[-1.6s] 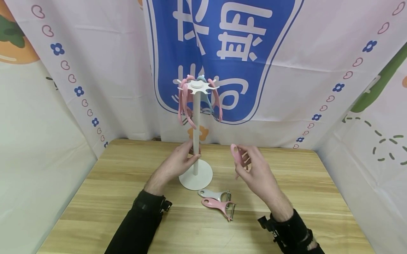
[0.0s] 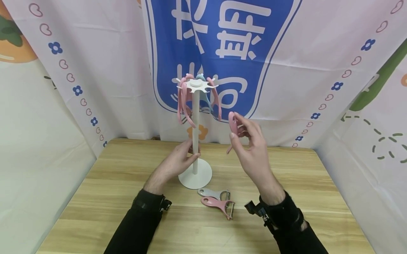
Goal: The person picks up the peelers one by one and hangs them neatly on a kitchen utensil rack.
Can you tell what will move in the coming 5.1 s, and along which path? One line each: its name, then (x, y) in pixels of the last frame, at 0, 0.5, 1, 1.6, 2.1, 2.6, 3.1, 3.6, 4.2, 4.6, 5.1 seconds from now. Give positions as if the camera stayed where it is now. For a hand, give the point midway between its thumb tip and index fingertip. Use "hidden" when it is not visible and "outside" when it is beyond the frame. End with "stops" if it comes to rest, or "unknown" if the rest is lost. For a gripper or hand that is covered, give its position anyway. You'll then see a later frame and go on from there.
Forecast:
pink peeler: (233, 128) (233, 116) (233, 104) (226, 100) (220, 99) (216, 101) stops
right hand: (228, 125) (228, 111) (228, 101) (221, 95) (214, 94) (210, 97) (211, 100) (217, 110) (221, 127) (222, 139) (217, 154)

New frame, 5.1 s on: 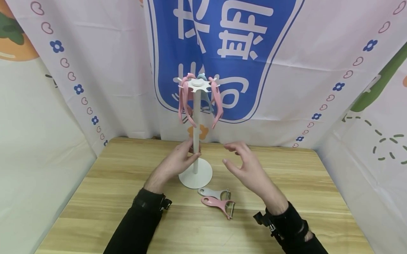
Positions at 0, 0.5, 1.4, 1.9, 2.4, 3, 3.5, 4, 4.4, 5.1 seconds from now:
pink peeler: (219, 204) (219, 204) (219, 204) (219, 204) (214, 203) (215, 205) (214, 204) (214, 199) (214, 193) (218, 176)
right hand: (218, 154) (213, 167) (209, 188) (207, 198) (209, 205) (210, 206) (209, 205) (210, 199) (211, 194) (215, 177)

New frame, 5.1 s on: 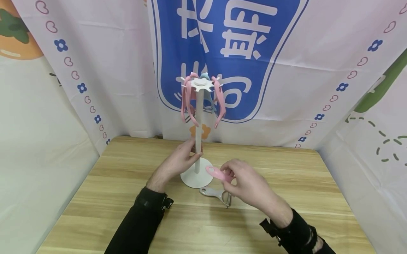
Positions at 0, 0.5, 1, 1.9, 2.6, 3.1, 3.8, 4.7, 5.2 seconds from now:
pink peeler: (221, 176) (223, 164) (226, 154) (230, 133) (226, 115) (221, 108) (215, 106) (212, 107) (212, 107)
right hand: (217, 177) (220, 167) (223, 158) (227, 137) (222, 120) (217, 112) (211, 110) (212, 120) (216, 134)

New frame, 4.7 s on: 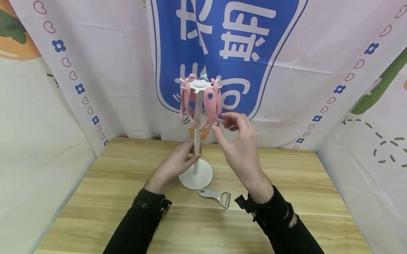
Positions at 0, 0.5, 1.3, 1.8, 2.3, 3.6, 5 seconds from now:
white peeler: (214, 195) (214, 195) (214, 195) (214, 195) (214, 195) (211, 194) (213, 182)
right hand: (211, 122) (215, 136) (210, 155) (208, 167) (207, 181) (206, 194) (207, 182)

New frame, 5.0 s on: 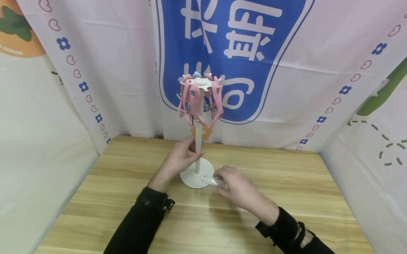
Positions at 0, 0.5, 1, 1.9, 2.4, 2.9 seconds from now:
white peeler: (216, 182) (219, 169) (220, 158) (224, 135) (222, 118) hidden
right hand: (210, 182) (214, 171) (216, 160) (220, 138) (218, 122) unknown

